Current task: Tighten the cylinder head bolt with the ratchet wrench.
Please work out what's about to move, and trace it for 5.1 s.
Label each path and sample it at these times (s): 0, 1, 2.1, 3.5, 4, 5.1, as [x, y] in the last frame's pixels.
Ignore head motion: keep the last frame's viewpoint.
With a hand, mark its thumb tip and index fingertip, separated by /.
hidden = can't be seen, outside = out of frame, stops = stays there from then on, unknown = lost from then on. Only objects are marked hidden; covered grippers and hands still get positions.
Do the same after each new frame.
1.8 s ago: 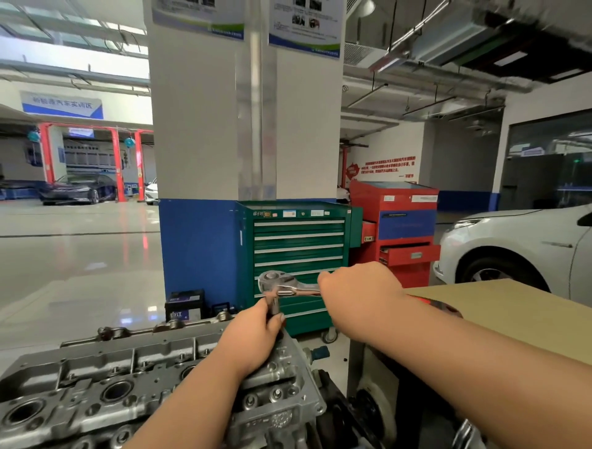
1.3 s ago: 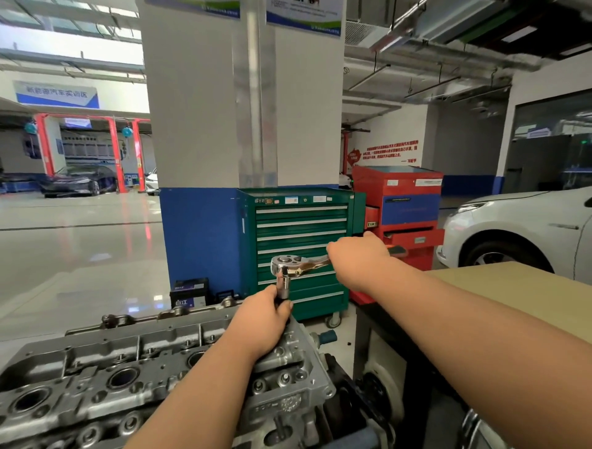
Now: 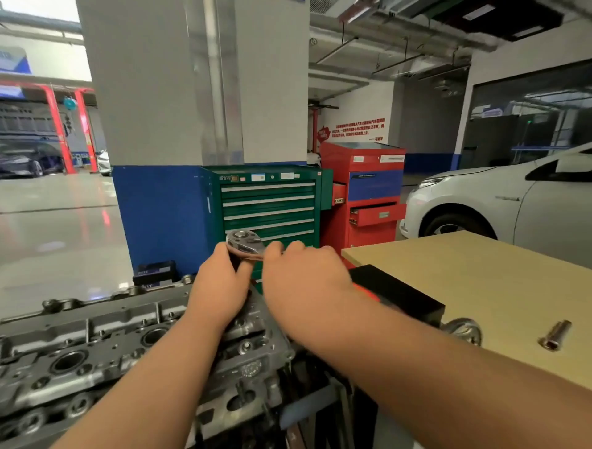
ratchet wrench with black and orange handle: [305, 276] [262, 223] [286, 227] [304, 233] [303, 233] [347, 294]
long steel socket bit: [238, 268] [238, 257] [246, 258] [242, 261] [238, 264] [243, 252]
left hand: [250, 253]/[241, 253] [246, 247]/[240, 254] [256, 253]/[256, 257] [249, 254]/[245, 257] [252, 254]/[249, 249] [257, 231]/[255, 244]
right hand: [276, 267]/[277, 241] [249, 240]/[246, 235] [260, 242]/[250, 228] [252, 251]/[263, 244] [235, 232]/[259, 251] [383, 252]/[365, 263]

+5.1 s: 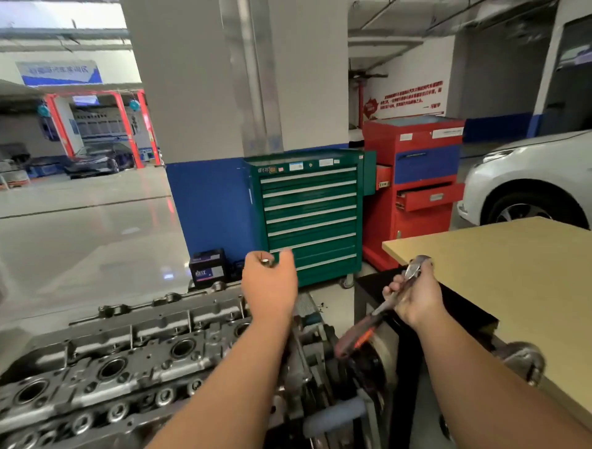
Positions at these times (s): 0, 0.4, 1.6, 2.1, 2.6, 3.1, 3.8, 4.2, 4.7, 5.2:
long steel socket bit: [268, 269] [266, 269] [271, 270] [271, 289] [266, 273] [276, 281] [269, 284] [271, 289] [268, 275] [272, 276]
left hand: [282, 247]/[279, 262] [283, 256]/[279, 270] [294, 262]/[286, 267] [287, 269]/[278, 273] [292, 263]/[287, 269] [287, 265]/[286, 275] [284, 265]/[275, 272] [283, 263]/[278, 271] stops
right hand: [426, 260]/[405, 273] [408, 261]/[394, 273] [407, 258]/[392, 272] [406, 260]/[392, 274] [403, 259]/[389, 273] stops

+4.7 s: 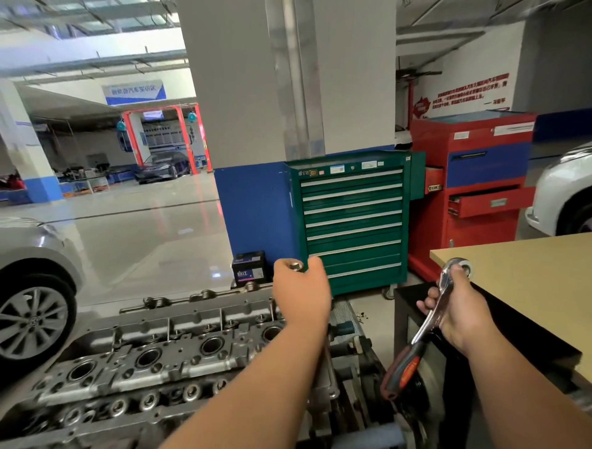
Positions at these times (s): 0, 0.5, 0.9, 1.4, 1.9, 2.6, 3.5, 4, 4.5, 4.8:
ratchet wrench with black and orange handle: [426, 327] [422, 325] [426, 324] [425, 325] [425, 327] [353, 242] [321, 236] [345, 289] [329, 236] [362, 296]
long steel socket bit: [296, 272] [300, 274] [302, 276] [295, 292] [288, 276] [294, 276] [287, 278] [295, 284] [293, 275] [295, 284]
left hand: [308, 262]/[308, 272] [309, 259]/[304, 270] [314, 263]/[308, 271] [309, 259]/[280, 269] [309, 268]/[288, 280] [303, 272]/[301, 279] [301, 271]/[301, 270] [302, 281]/[301, 281] [303, 266]/[295, 273] [300, 273]/[296, 275]
right hand: [449, 263]/[431, 279] [448, 261]/[429, 279] [449, 261]/[432, 278] [448, 263]/[431, 279] [456, 252]/[421, 274] [278, 238]/[316, 264] [274, 257]/[307, 259] [307, 297]/[310, 257] [329, 239]/[325, 233] [327, 282]/[331, 276]

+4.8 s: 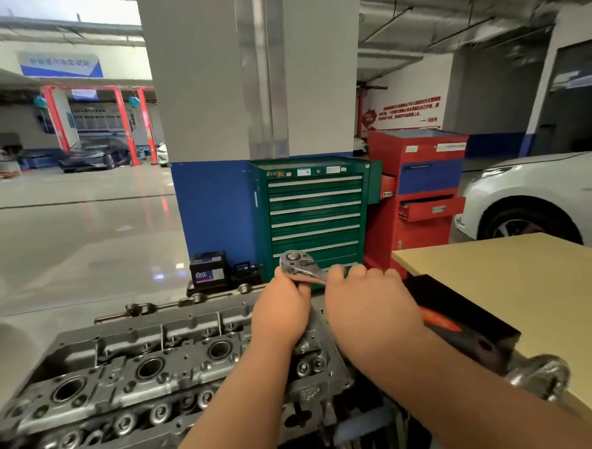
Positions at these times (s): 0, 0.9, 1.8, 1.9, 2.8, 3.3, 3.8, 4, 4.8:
ratchet wrench with black and orange handle: [370, 296] [346, 243] [380, 263] [381, 280] [338, 249] [373, 257] [383, 272] [345, 243] [369, 259]
right hand: [339, 284]/[338, 278] [319, 259]/[319, 249] [312, 272]/[321, 254] [315, 267]/[319, 257] [315, 255]/[313, 249] [315, 267]/[319, 254] [325, 272]/[330, 267] [310, 260]/[310, 251] [310, 275]/[319, 254]

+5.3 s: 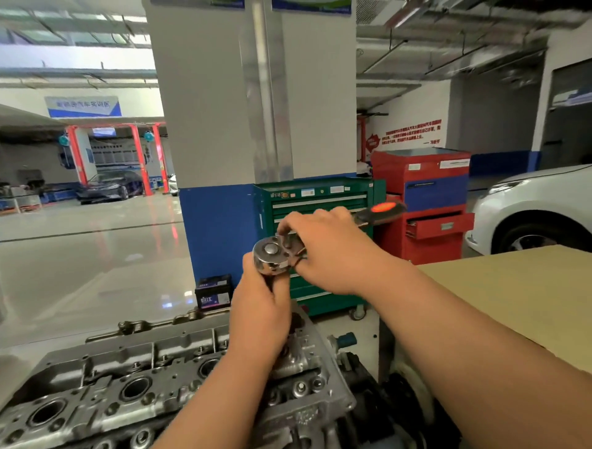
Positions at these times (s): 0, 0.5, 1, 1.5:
ratchet wrench with black and orange handle: [333, 231] [501, 445] outside outside
long steel socket bit: [270, 284] [381, 345] outside outside
left hand: [281, 266]/[277, 258] [420, 360]/[377, 351] outside outside
right hand: [288, 253]/[277, 228] [434, 316]/[409, 367] outside outside

